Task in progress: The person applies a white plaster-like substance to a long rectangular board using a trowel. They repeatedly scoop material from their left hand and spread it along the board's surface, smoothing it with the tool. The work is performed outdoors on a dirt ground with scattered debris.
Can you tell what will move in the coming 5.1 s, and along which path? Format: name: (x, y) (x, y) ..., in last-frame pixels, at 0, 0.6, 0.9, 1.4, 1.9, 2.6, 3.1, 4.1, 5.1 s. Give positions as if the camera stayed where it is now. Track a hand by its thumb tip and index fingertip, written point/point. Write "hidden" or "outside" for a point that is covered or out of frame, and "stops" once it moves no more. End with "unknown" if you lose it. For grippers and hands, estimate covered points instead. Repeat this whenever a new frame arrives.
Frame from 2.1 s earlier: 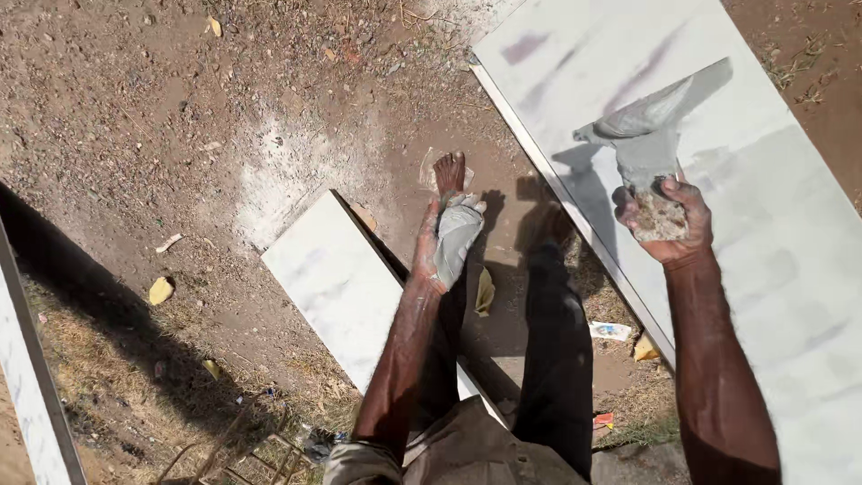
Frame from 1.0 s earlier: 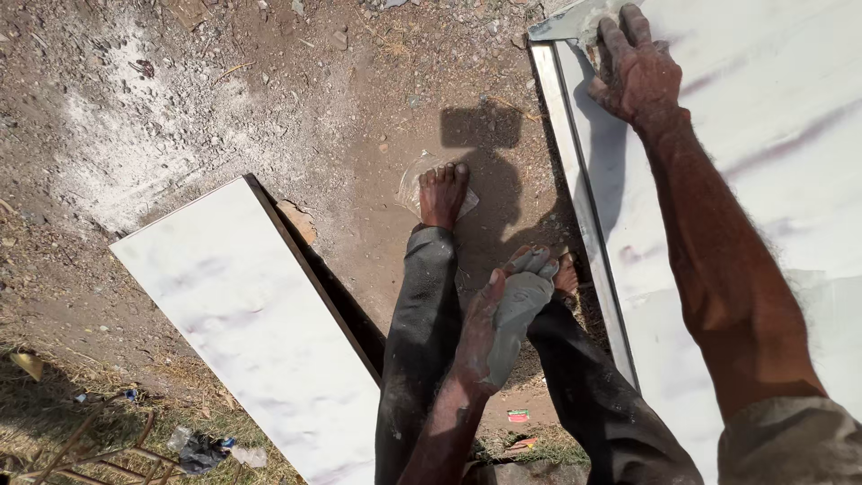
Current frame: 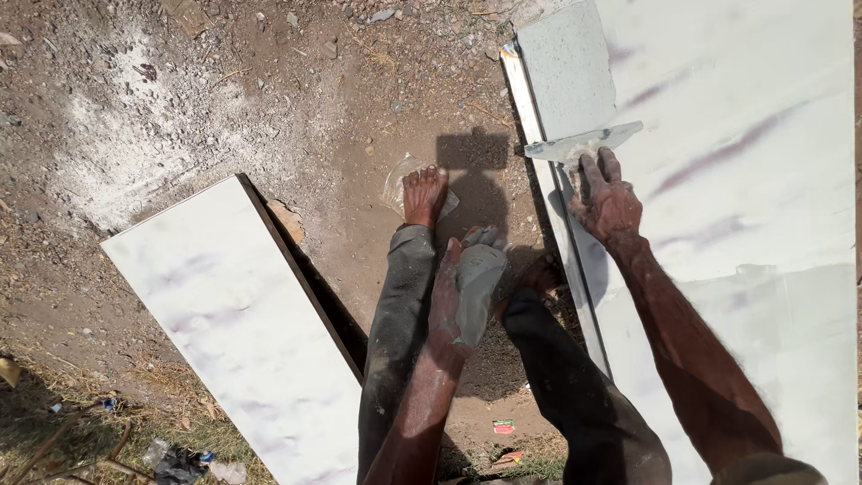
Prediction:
wide plaster-coated trowel: (583, 152) (550, 314) (525, 325) (563, 46) (554, 34) (605, 226) (607, 307) (805, 405) (680, 212)
left hand: (450, 241)/(480, 230) (443, 239)/(497, 216) (467, 228)/(508, 224) (438, 225)/(473, 208) (422, 219)/(460, 199) (438, 237)/(473, 220) (485, 257)/(514, 248) (727, 286)/(762, 255) (526, 124)/(609, 107)
right hand: (571, 199)/(592, 147) (555, 361)/(559, 301) (568, 380)/(559, 314) (560, 107)/(581, 44) (557, 88)/(572, 27) (590, 276)/(609, 230) (597, 346)/(617, 313) (772, 479)/(794, 422) (673, 275)/(676, 208)

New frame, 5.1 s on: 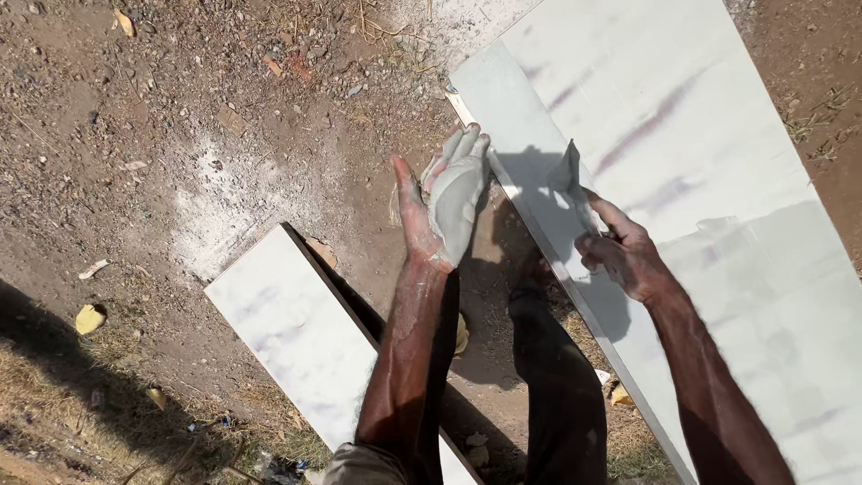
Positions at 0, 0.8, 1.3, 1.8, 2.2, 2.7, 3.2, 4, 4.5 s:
wide plaster-coated trowel: (576, 197) (526, 45) (530, 53) (602, 139) (583, 251) (607, 226) (527, 51) (633, 188) (631, 272)
left hand: (397, 167)/(467, 140) (451, 212)/(481, 204) (455, 205)/(485, 202) (451, 213)/(481, 202) (497, 239)/(537, 215) (467, 233)/(494, 224) (435, 233)/(454, 191) (473, 222)/(494, 209) (499, 275)/(519, 231)
right hand: (579, 246)/(578, 194) (547, 87)/(542, 35) (552, 97)/(547, 48) (603, 194)/(605, 149) (606, 287)/(591, 250) (625, 272)/(589, 249) (546, 85)/(546, 48) (636, 243)/(634, 195) (630, 323)/(646, 275)

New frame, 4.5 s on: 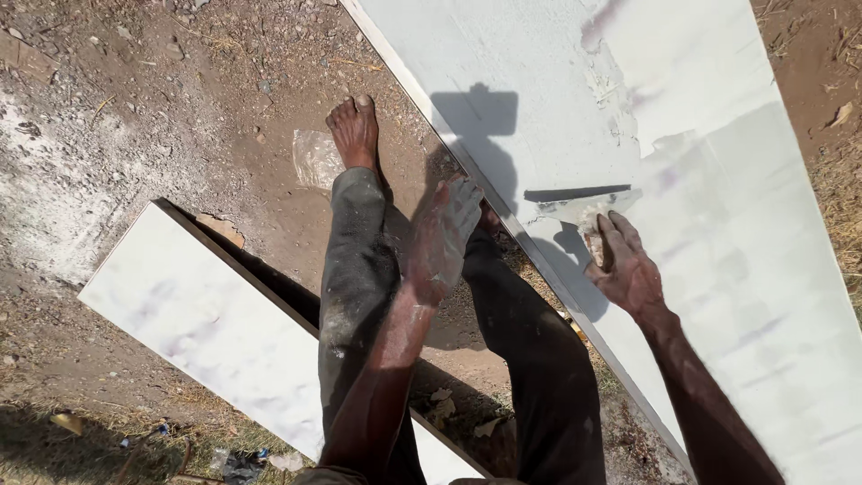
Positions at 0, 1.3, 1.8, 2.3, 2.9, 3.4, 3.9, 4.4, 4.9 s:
wide plaster-coated trowel: (585, 213) outside outside (418, 105) outside outside (470, 78) (573, 211) (489, 257)
left hand: (429, 242)/(451, 178) (272, 146)/(320, 109) (250, 137)/(298, 98) (261, 142)/(307, 103) (231, 169)/(270, 119) (240, 174)/(273, 129) (237, 179)/(279, 136) (386, 191)/(416, 176) (347, 183)/(386, 126)
right hand: (586, 271)/(601, 215) outside outside (444, 150)/(411, 145) (429, 40)/(402, 1) outside (499, 87)/(483, 85) (605, 248)/(575, 231) (491, 299)/(483, 236)

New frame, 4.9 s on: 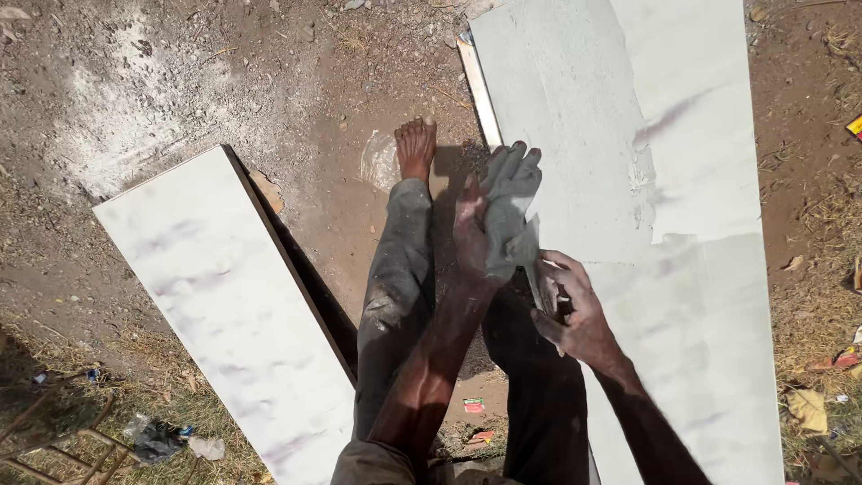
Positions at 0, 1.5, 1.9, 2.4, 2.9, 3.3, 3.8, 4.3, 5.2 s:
wide plaster-coated trowel: (539, 276) (515, 27) (540, 94) (595, 185) (514, 203) (529, 21) (519, 27) (530, 55) (623, 291)
left hand: (466, 181)/(504, 151) (424, 138)/(452, 128) (421, 149)/(446, 143) (462, 158)/(506, 157) (400, 141)/(442, 104) (412, 135)/(449, 121) (403, 130)/(438, 116) (401, 135)/(435, 121) (522, 214)/(526, 208)
right hand: (529, 310)/(539, 258) (522, 81)/(529, 25) (534, 142)/(542, 96) (613, 243)/(582, 202) (536, 245)/(528, 194) (526, 80)/(540, 24) (522, 81)/(533, 24) (529, 110)/(539, 60) (626, 351)/(635, 306)

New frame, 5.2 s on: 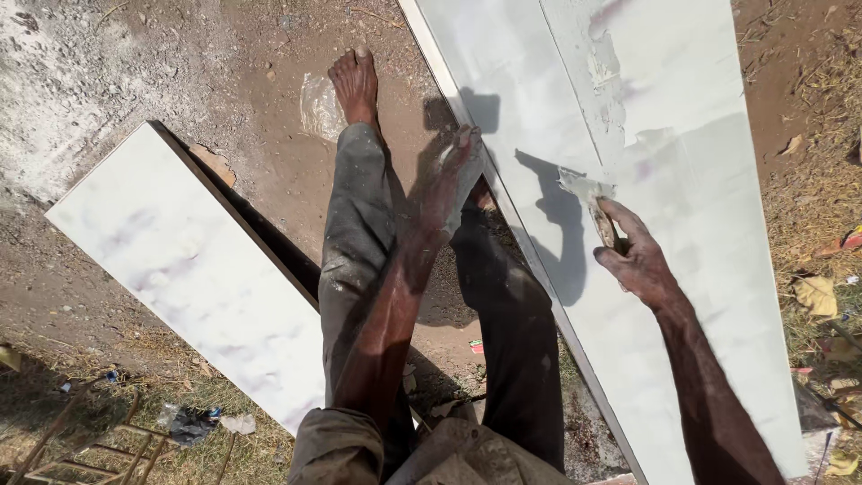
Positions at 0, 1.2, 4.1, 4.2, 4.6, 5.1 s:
wide plaster-coated trowel: (590, 197) (586, 84) hidden hidden outside (634, 87)
left hand: (449, 128)/(462, 124) (328, 13)/outside (453, 94)/(489, 97) (451, 91)/(493, 84) (452, 71)/(479, 65) (524, 57)/(529, 70)
right hand: (601, 258)/(606, 209) (630, 160)/(569, 105) unknown

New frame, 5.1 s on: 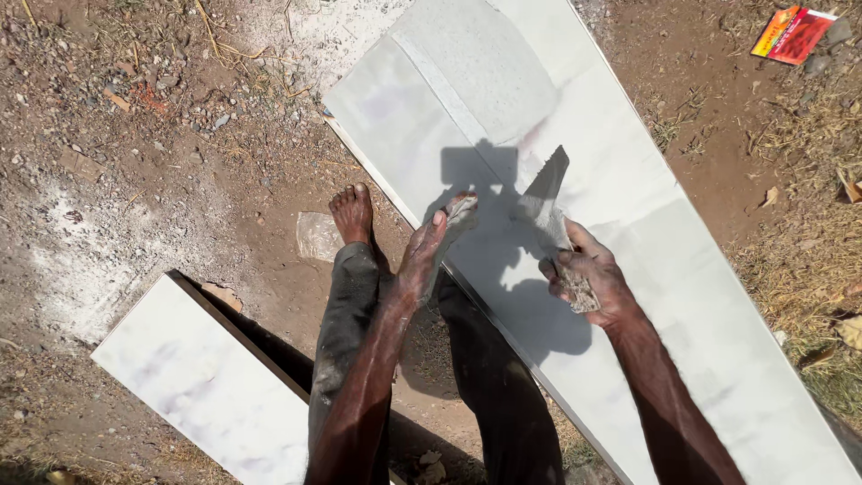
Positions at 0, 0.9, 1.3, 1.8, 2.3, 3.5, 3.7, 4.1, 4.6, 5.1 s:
wide plaster-coated trowel: (550, 218) (530, 110) (538, 128) (596, 244) (552, 271) (416, 41) (416, 47) (421, 52) (458, 75) (485, 233)
left hand: (437, 217)/(456, 211) (428, 277)/(448, 266) (442, 270)/(462, 256) (454, 276)/(469, 264) (520, 225)/(572, 228) (368, 226)/(403, 212) (367, 226)/(405, 213) (370, 224)/(406, 212) (356, 229)/(395, 215) (362, 228)/(409, 210)
right hand: (556, 257)/(551, 216) (540, 163)/(545, 108) (547, 183)/(543, 130) (590, 287)/(597, 247) (547, 322)/(574, 278) (447, 76)/(433, 26) (447, 81)/(433, 30) (448, 80)/(444, 39) (476, 124)/(470, 79) (516, 281)/(485, 251)

